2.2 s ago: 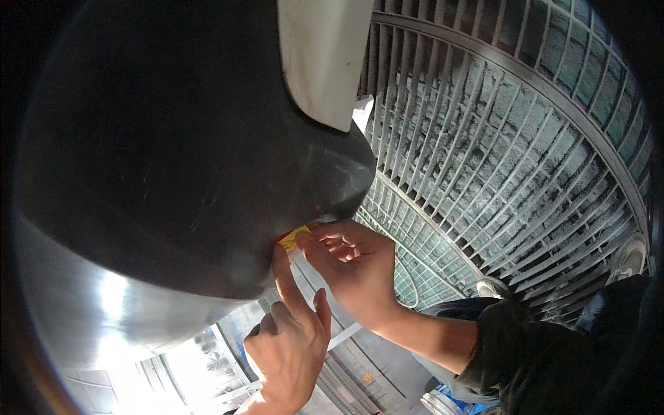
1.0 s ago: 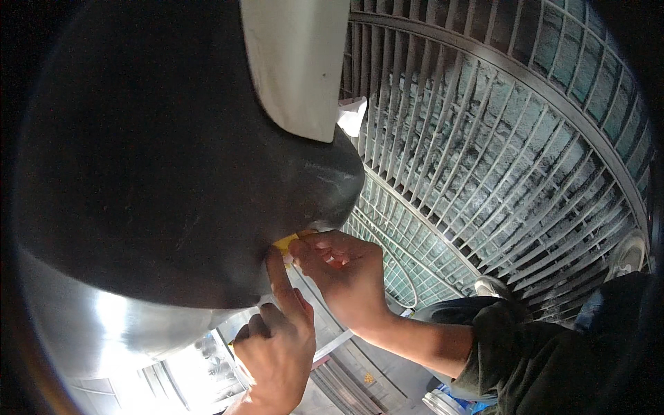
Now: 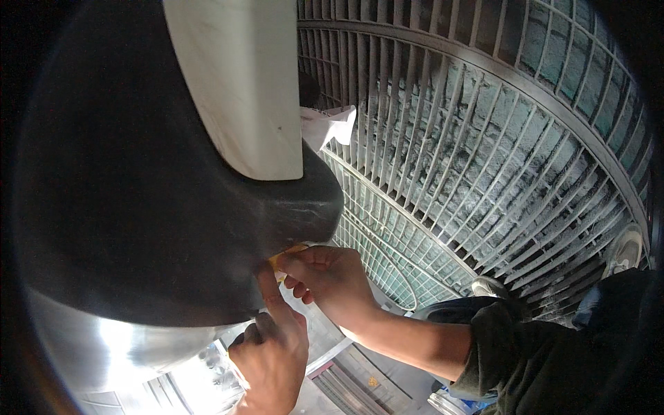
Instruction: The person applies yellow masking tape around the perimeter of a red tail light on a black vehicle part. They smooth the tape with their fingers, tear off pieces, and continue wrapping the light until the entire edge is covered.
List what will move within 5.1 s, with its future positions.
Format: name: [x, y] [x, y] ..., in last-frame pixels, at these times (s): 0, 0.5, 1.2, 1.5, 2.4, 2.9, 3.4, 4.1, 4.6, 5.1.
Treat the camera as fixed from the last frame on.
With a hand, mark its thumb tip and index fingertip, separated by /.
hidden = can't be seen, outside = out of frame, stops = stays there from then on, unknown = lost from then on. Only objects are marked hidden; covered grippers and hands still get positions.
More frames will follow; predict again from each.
yellow masking tape roll: hidden hidden [241, 348] [251, 344] [313, 353] [342, 354] [324, 327] [346, 301] [351, 329] [340, 345]
short yellow tape piece: [284, 255] [290, 252] [282, 260] [277, 262] stops
short yellow tape piece: hidden hidden hidden hidden hidden hidden hidden hidden [283, 289] [298, 276]
left hand: [280, 318]/[255, 265] [283, 313]/[256, 260] [285, 305]/[265, 254] [293, 298]/[280, 248] [336, 327]/[323, 303] [332, 340]/[319, 324] [273, 314]/[285, 294] [313, 307]/[306, 308] [287, 319]/[277, 295] [297, 310]/[287, 281]
right hand: [278, 258]/[276, 265] [282, 258]/[278, 269] [303, 257]/[315, 283] [330, 247]/[337, 269] [292, 256]/[303, 268] [276, 270]/[281, 262] [322, 323]/[333, 336] [337, 304]/[327, 291] [334, 300]/[315, 284] [305, 279]/[300, 278]

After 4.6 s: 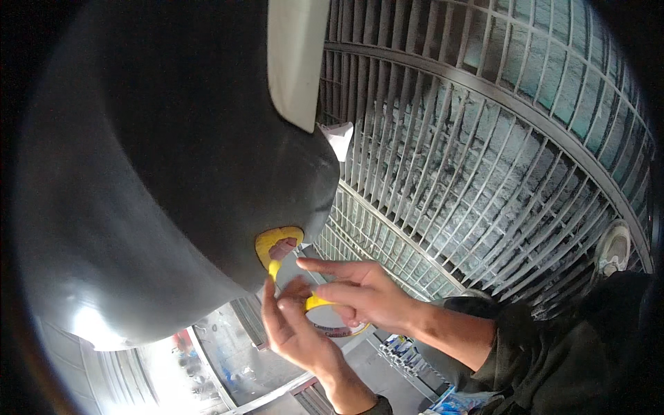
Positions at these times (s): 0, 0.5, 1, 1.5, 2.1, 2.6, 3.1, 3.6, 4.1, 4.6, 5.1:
yellow masking tape roll: [337, 316] [326, 329] [307, 320] [294, 311] hidden hidden hidden hidden hidden [330, 360] [332, 357]
short yellow tape piece: [274, 269] [290, 254] [285, 245] [282, 234] [286, 230] stops
left hand: [275, 301]/[267, 280] [286, 288]/[278, 265] [290, 298]/[254, 271] [299, 290]/[283, 254] [288, 281]/[273, 238] [291, 289]/[268, 234] [285, 283]/[275, 232] [273, 315]/[260, 267] [316, 336]/[308, 314] [330, 338]/[325, 322] [334, 333]/[328, 318]
right hand: [322, 284]/[304, 272] [295, 262]/[290, 264] [286, 249]/[281, 250] [284, 250]/[278, 246] [284, 247]/[277, 247] [290, 240]/[281, 247] [310, 238]/[314, 266] [296, 252]/[287, 247] [289, 247]/[276, 223] [298, 251]/[279, 226] [309, 252]/[292, 226]

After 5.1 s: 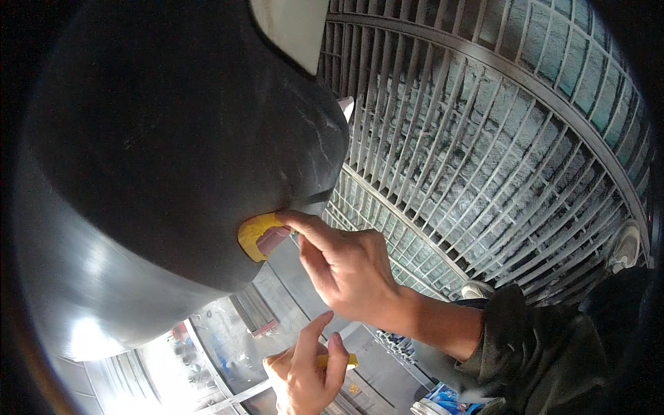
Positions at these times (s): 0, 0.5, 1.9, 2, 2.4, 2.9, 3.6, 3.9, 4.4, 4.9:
yellow masking tape roll: [333, 362] [336, 359] [337, 360] [336, 353] [341, 340] [342, 288] [337, 257] [298, 285] [251, 336] [242, 320]
long yellow tape strip: hidden hidden hidden hidden hidden hidden hidden [300, 235] [273, 250] [272, 238]
left hand: [335, 336]/[328, 318] [331, 334]/[326, 318] [330, 335]/[324, 321] [322, 328]/[316, 315] [300, 315]/[310, 305] [326, 299]/[305, 277] [319, 245]/[318, 235] [298, 225]/[301, 211] [288, 216]/[292, 199] [284, 216]/[315, 201]
right hand: [306, 243]/[286, 211] [317, 241]/[293, 207] [311, 242]/[287, 208] [317, 242]/[293, 204] [322, 270]/[308, 263] [346, 312]/[342, 297] [325, 280]/[322, 256] [298, 276]/[294, 260] [259, 315]/[257, 310] [250, 295]/[252, 287]

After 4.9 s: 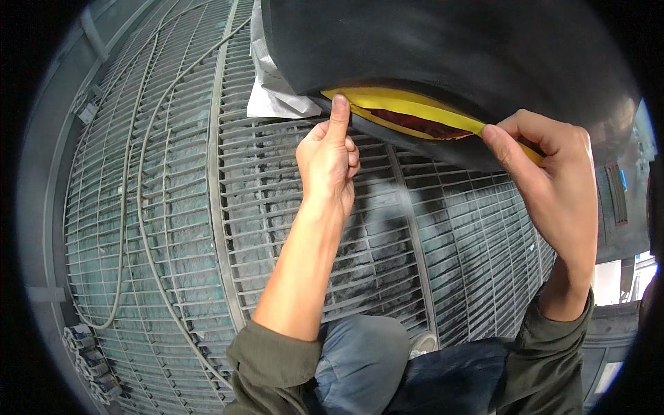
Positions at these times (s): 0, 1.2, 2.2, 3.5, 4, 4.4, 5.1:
yellow masking tape roll: [527, 151] [481, 161] [478, 163] [510, 225] [470, 238] [450, 249] [436, 201]
long yellow tape strip: [412, 107] [417, 107] [448, 117] [434, 104] [421, 105] [414, 101] [414, 101]
left hand: [337, 91]/[344, 126] [415, 105]/[404, 139] [452, 119]/[442, 153] [432, 114]/[423, 130] [412, 105]/[394, 130] [304, 93]/[298, 124] [350, 114]/[335, 132]
right hand: [490, 129]/[498, 140] [467, 140]/[468, 151] [474, 145]/[471, 146] [517, 202]/[507, 201] [479, 223]/[465, 225] [462, 233]/[442, 237] [439, 211]/[434, 157]

